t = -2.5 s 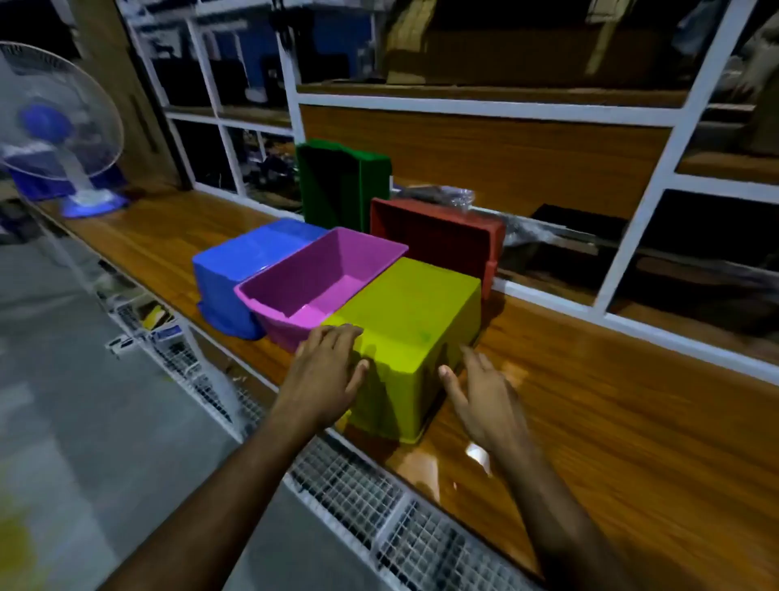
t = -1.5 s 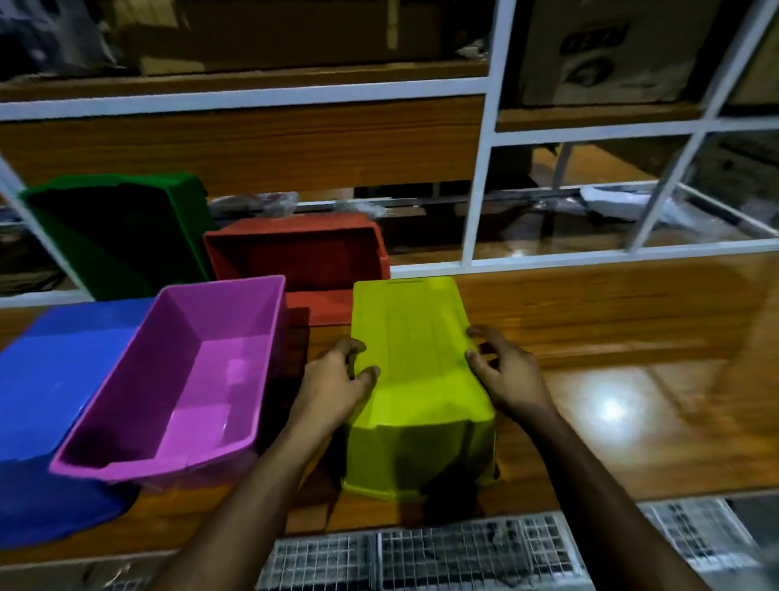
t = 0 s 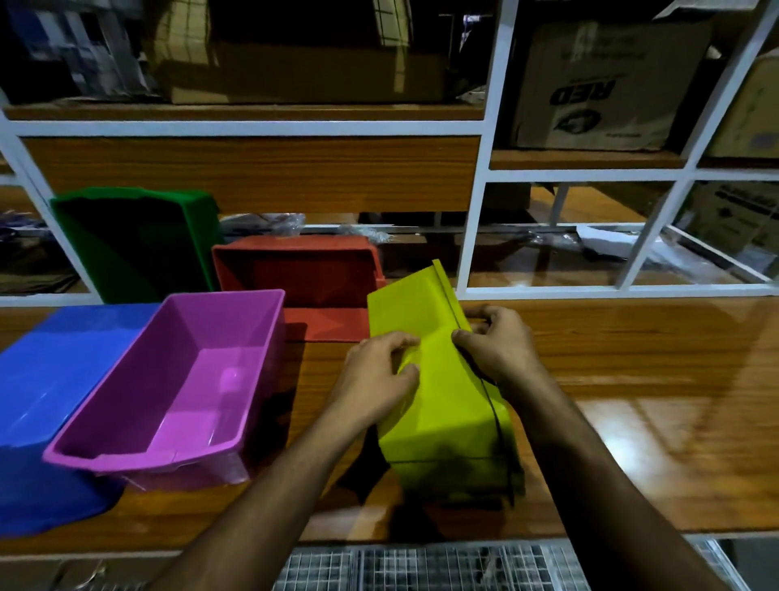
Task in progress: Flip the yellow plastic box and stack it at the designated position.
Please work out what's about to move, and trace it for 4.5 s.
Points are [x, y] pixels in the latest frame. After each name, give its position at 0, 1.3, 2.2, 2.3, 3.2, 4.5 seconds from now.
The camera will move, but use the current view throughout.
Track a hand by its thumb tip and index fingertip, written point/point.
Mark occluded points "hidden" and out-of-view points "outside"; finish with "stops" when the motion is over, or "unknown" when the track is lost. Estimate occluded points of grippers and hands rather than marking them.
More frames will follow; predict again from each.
yellow plastic box: [441, 384] [487, 435] outside outside outside outside
left hand: [417, 366]/[419, 341] [409, 393]/[429, 376] outside outside outside outside
right hand: [449, 332]/[456, 315] [584, 438]/[565, 426] outside unknown

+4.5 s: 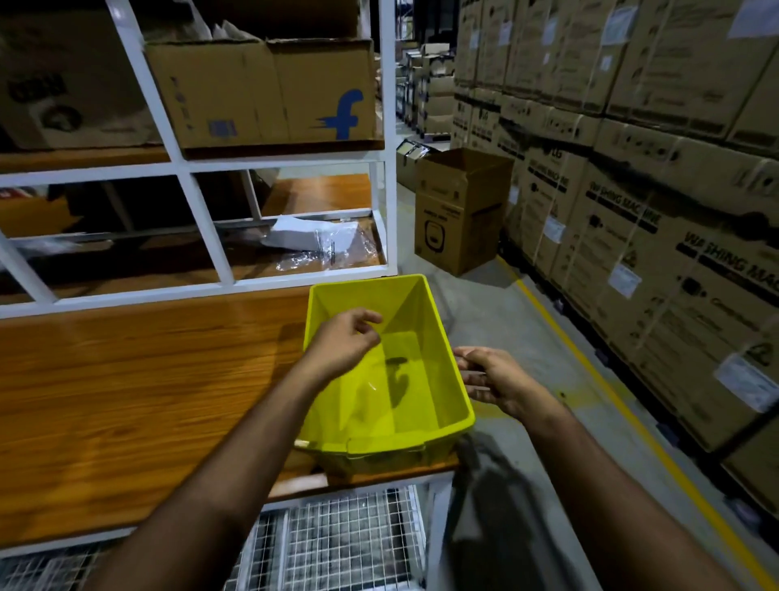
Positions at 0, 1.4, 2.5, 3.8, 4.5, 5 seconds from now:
yellow plastic box: [385, 372] [360, 374] [361, 370] [362, 369] [364, 368] [372, 372]
left hand: [375, 338]/[384, 320] [462, 356]/[453, 328] [463, 357]/[455, 329] [467, 358]/[457, 327] [465, 357]/[454, 327] [437, 337]/[426, 321]
right hand: [462, 355]/[447, 355] [450, 419]/[436, 415] [446, 417]/[438, 412] [447, 417]/[436, 411] [461, 426]/[443, 413] [477, 379]/[468, 369]

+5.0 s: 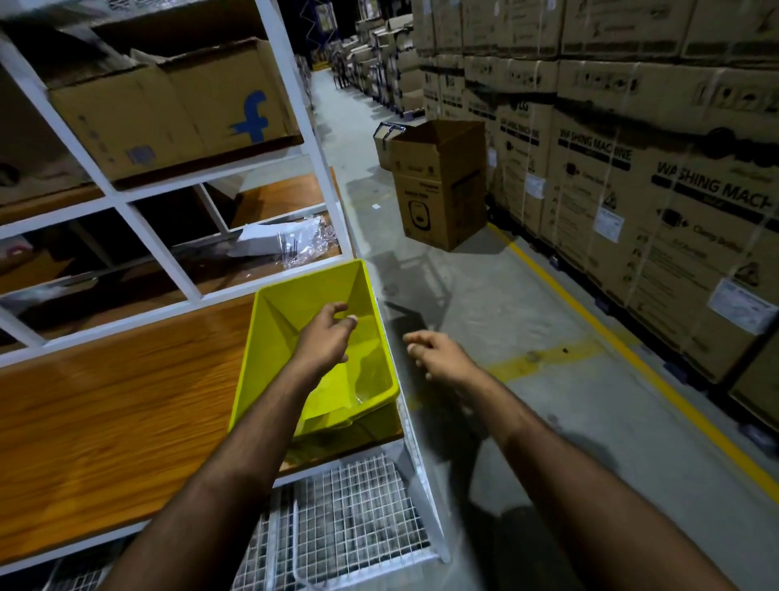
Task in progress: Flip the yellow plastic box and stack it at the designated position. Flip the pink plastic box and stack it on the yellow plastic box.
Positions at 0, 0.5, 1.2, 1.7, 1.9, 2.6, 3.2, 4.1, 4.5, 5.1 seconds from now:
left hand: [353, 317]/[347, 303] [197, 369]/[189, 343] outside outside outside outside outside outside outside outside
right hand: [408, 350]/[403, 342] [286, 349]/[289, 316] outside outside outside outside outside outside outside outside

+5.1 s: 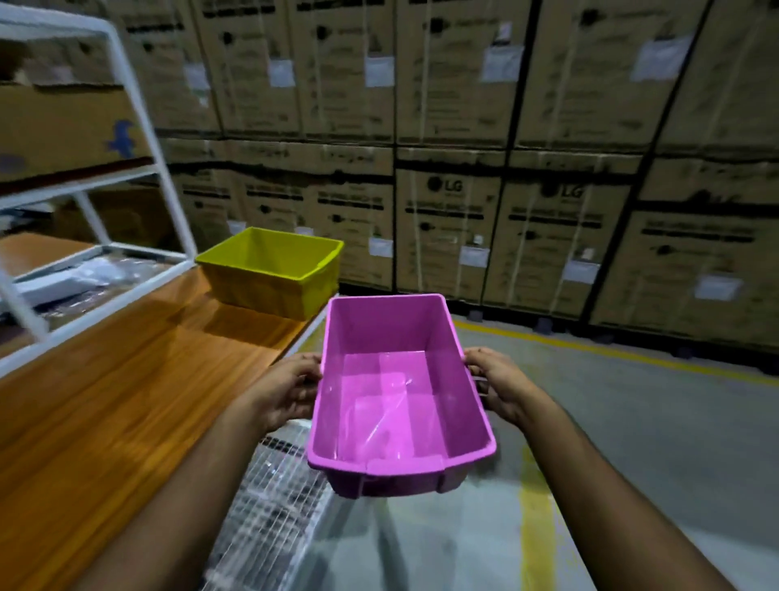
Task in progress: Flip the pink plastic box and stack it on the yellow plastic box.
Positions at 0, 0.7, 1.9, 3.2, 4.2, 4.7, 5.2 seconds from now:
pink plastic box: [396, 390] [428, 230] [288, 208] [287, 249] [287, 247] [293, 241] [293, 241]
left hand: [321, 378]/[335, 365] [381, 216]/[390, 208] [239, 203]/[246, 197] [253, 267]/[247, 267] [250, 267]/[248, 266] [244, 274]/[237, 274] [193, 387]/[146, 394]
right hand: [462, 361]/[459, 361] [473, 208]/[468, 207] [296, 181]/[294, 185] [300, 227]/[298, 232] [298, 228]/[297, 236] [291, 220]/[284, 216] [232, 304]/[202, 297]

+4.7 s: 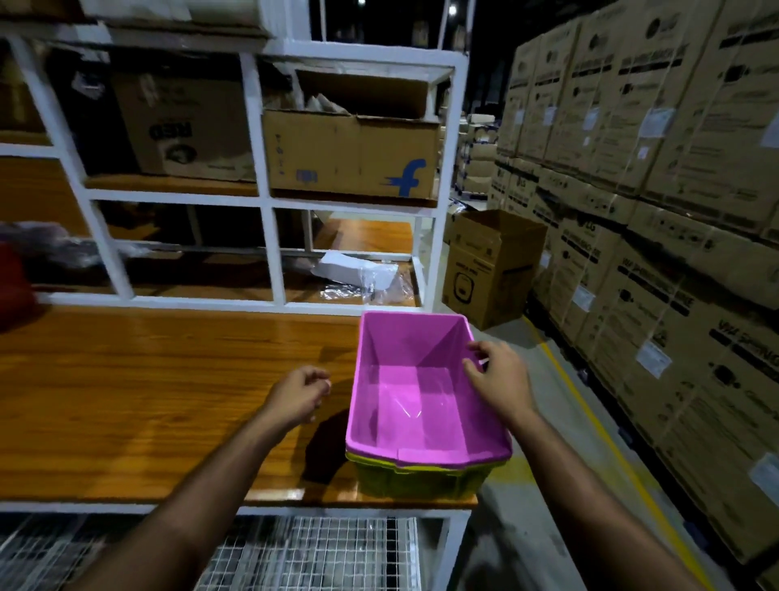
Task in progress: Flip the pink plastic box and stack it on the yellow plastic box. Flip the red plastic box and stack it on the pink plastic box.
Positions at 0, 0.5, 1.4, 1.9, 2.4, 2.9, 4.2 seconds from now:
red plastic box: [12, 286] [12, 286] [12, 286] [12, 286] [5, 292] [6, 306] outside
left hand: [326, 380]/[330, 372] [64, 465]/[61, 427] outside outside outside outside outside
right hand: [465, 359]/[469, 345] [202, 416]/[208, 379] outside outside outside outside outside

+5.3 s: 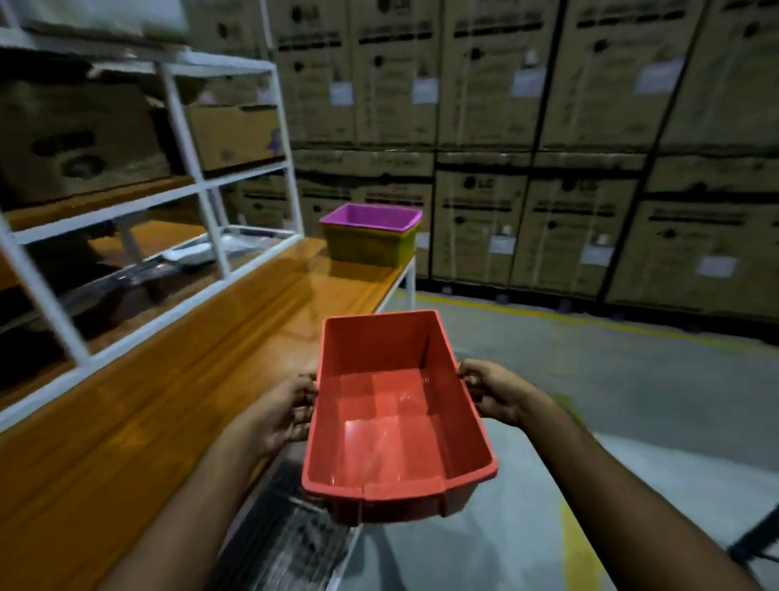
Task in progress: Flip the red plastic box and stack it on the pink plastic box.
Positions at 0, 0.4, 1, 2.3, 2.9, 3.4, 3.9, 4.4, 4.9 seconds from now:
red plastic box: [392, 412] [513, 351] [535, 273] [389, 185] [372, 206] [368, 226] [369, 235] [363, 231] [363, 231]
left hand: [319, 393]/[330, 382] [467, 317]/[477, 309] [498, 248]/[504, 244] [375, 168]/[376, 165] [362, 187]/[363, 182] [365, 210]/[360, 208] [366, 221]/[355, 218] [375, 232]/[363, 232] [366, 300]/[339, 298]
right hand: [458, 376]/[463, 379] [585, 328]/[590, 331] [585, 254]/[593, 251] [409, 157]/[413, 158] [385, 178]/[391, 177] [386, 197]/[385, 198] [387, 203]/[389, 204] [383, 203]/[369, 202] [363, 268]/[335, 259]

